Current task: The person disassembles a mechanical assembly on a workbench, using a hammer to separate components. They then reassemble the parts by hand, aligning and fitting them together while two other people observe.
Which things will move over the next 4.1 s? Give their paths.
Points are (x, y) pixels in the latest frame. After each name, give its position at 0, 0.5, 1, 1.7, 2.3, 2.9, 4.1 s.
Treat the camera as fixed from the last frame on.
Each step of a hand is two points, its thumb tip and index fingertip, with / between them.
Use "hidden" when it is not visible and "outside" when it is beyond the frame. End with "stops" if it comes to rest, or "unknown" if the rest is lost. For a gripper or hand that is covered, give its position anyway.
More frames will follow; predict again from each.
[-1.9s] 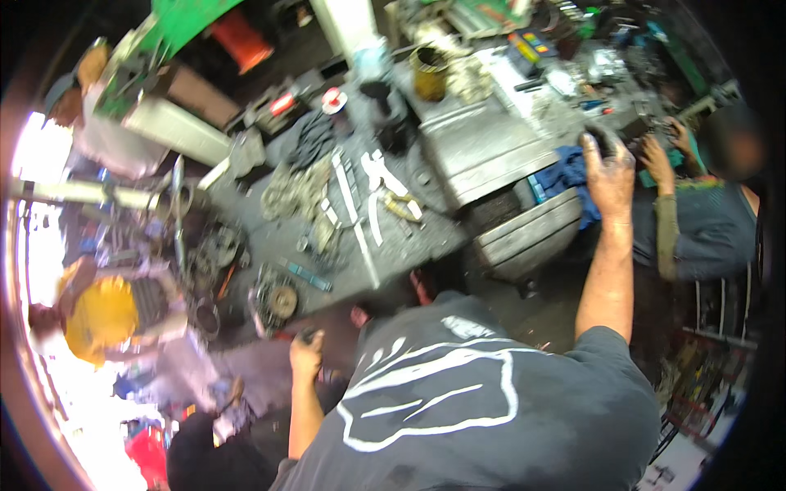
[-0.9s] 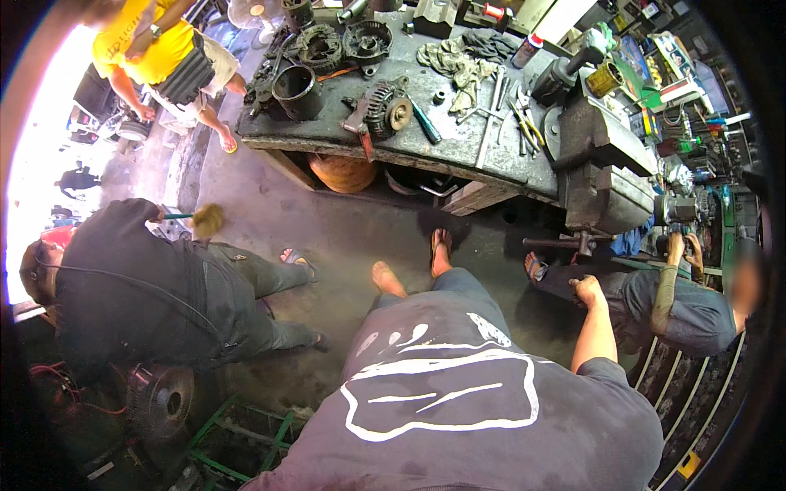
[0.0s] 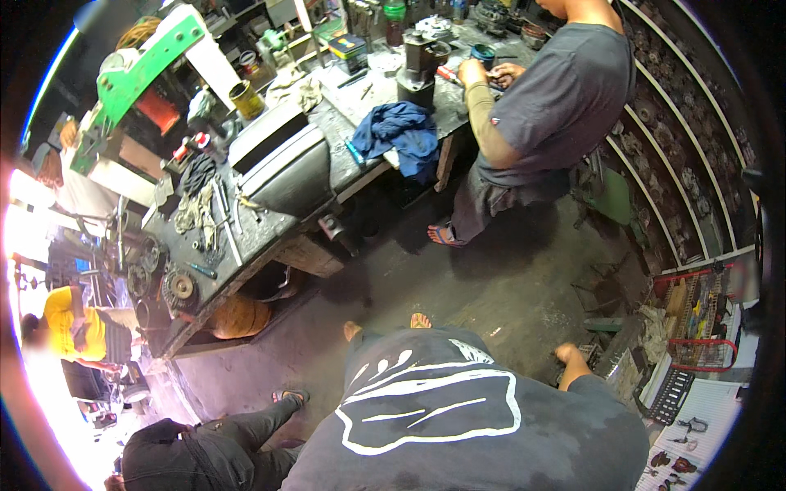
claw hammer with teal grip: hidden hidden hidden hidden hidden (580, 156) (280, 289)
left hand: (312, 399)/(313, 397) (292, 370)/(294, 370) (353, 288)/(358, 288) (485, 351)/(475, 362) (490, 370)/(479, 371) (482, 355)/(470, 363) (273, 360)/(255, 362)
right hand: (553, 346)/(557, 350) (525, 304)/(529, 311) (591, 162)/(600, 166) (525, 93)/(527, 91) (522, 107)/(520, 105) (571, 144)/(569, 145) (318, 285)/(313, 279)

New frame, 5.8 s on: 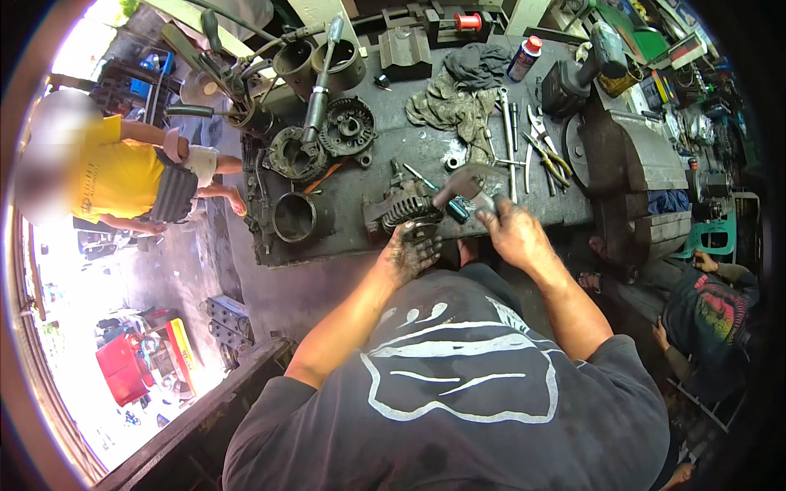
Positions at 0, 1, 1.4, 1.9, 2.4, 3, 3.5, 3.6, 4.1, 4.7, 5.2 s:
alternator half with rotor and pulley: (408, 210) (412, 208) (412, 208) (417, 210) (416, 208) (417, 211) (417, 214) (417, 214) (417, 214) (424, 212) (418, 205)
claw hammer with teal grip: (481, 203) (487, 191) (480, 200) (482, 205) (535, 181) (533, 178) (539, 173) stops
left hand: (406, 222)/(430, 229) (407, 221)/(427, 218) (408, 219)/(428, 216) (411, 220)/(433, 217) (413, 232)/(418, 231) (396, 234)/(411, 230) (333, 280)/(332, 280) (302, 274)/(300, 273) (260, 197)/(246, 196) (380, 254)/(376, 205) (397, 223)/(385, 195)
right hand: (476, 220)/(494, 222) (478, 215)/(494, 218) (481, 211)/(497, 212) (487, 213)/(501, 210) (524, 171)/(518, 149) (509, 176)/(507, 146) (484, 210)/(480, 191) (482, 211)/(478, 193) (472, 223)/(477, 203) (458, 203)/(471, 195) (443, 174)/(458, 189)

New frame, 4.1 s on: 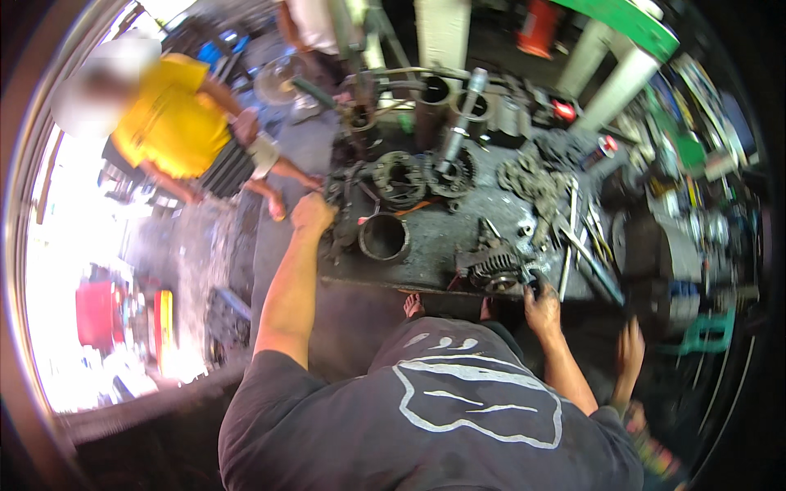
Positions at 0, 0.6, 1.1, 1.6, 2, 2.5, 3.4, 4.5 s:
alternator half with rotor and pulley: (496, 266) (496, 269) (496, 261) (490, 242) (492, 237) (472, 238) (467, 248) (473, 247)
left hand: (334, 210)/(318, 204) (452, 298)/(463, 252) (474, 274)/(464, 246) (467, 239)/(452, 244) (486, 259)/(475, 211) (470, 253)/(461, 216) (447, 226)/(441, 223) (450, 222)/(440, 231)
right hand: (528, 289)/(535, 272) (521, 269)/(527, 265) (518, 241)/(520, 257) (512, 218)/(516, 236) (510, 216)/(514, 218) (497, 266)/(501, 223) (472, 274)/(483, 227) (478, 274)/(483, 230)

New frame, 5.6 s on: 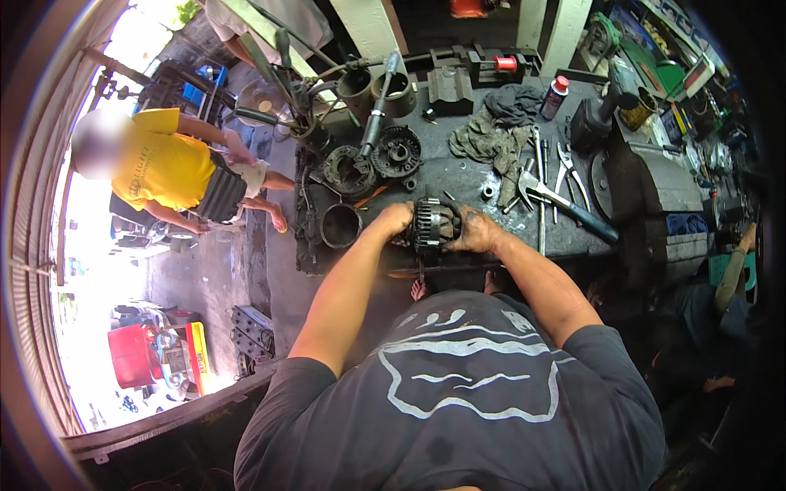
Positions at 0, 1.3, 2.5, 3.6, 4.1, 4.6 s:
alternator half with rotor and pulley: (432, 225) (442, 225) (447, 227) stops
left hand: (416, 202)/(407, 217) (427, 249)/(417, 211) (430, 248)/(421, 209) (429, 215)/(422, 228) (430, 225)/(422, 229) (435, 232)/(423, 217)
right hand: (446, 251)/(446, 205) (463, 246)/(455, 197) stops

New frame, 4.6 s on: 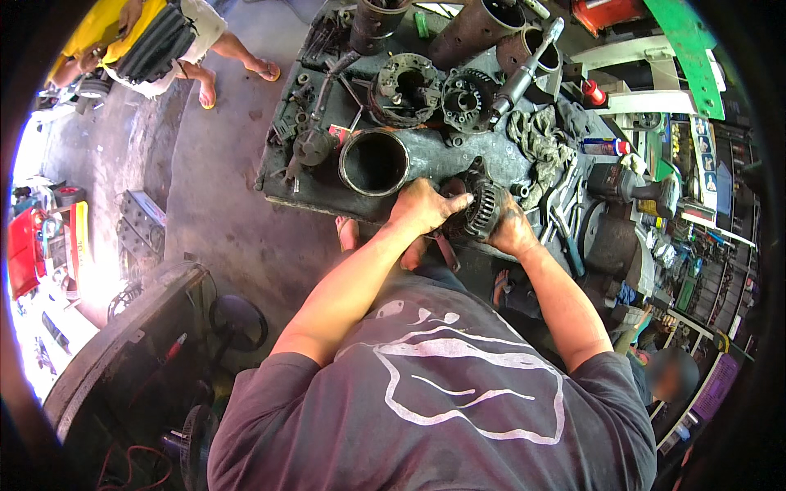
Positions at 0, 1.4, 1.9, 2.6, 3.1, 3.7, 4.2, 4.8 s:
alternator half with rotor and pulley: (476, 206) (475, 206) (476, 208) (476, 208) (475, 208) (475, 207) (496, 208) (520, 227)
left hand: (466, 210)/(445, 179) (460, 218)/(450, 178) (468, 207)/(451, 179) (460, 218)/(443, 177) (460, 214)/(442, 182) (466, 221)/(453, 177) (491, 230)/(487, 176) (517, 248)/(540, 209)
right hand: (473, 229)/(479, 190) (472, 229)/(479, 193) (473, 230)/(481, 192) (474, 228)/(479, 195) (475, 230)/(480, 195) (471, 234)/(483, 190) (469, 234)/(482, 197) (521, 254)/(532, 223)

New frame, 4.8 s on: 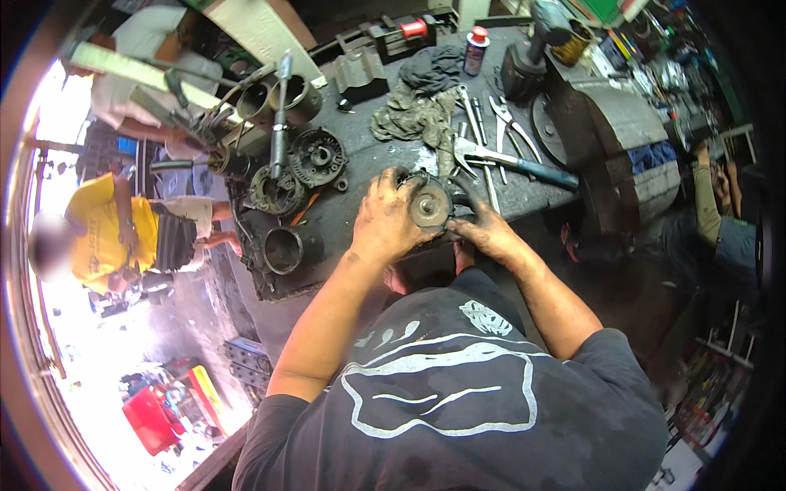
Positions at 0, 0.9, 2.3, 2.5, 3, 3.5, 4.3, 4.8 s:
alternator half with rotor and pulley: (425, 206) (410, 224) (402, 230) (404, 224) stops
left hand: (431, 227)/(419, 180) (422, 245)/(410, 205) (374, 225)/(388, 191) (372, 222)/(385, 190) stops
right hand: (446, 227)/(457, 187) (427, 241)/(439, 209) (420, 261)/(426, 214) (414, 232)/(423, 225) (418, 227)/(432, 221) (415, 237)/(426, 210) (412, 245)/(429, 205) (410, 235)/(436, 216)

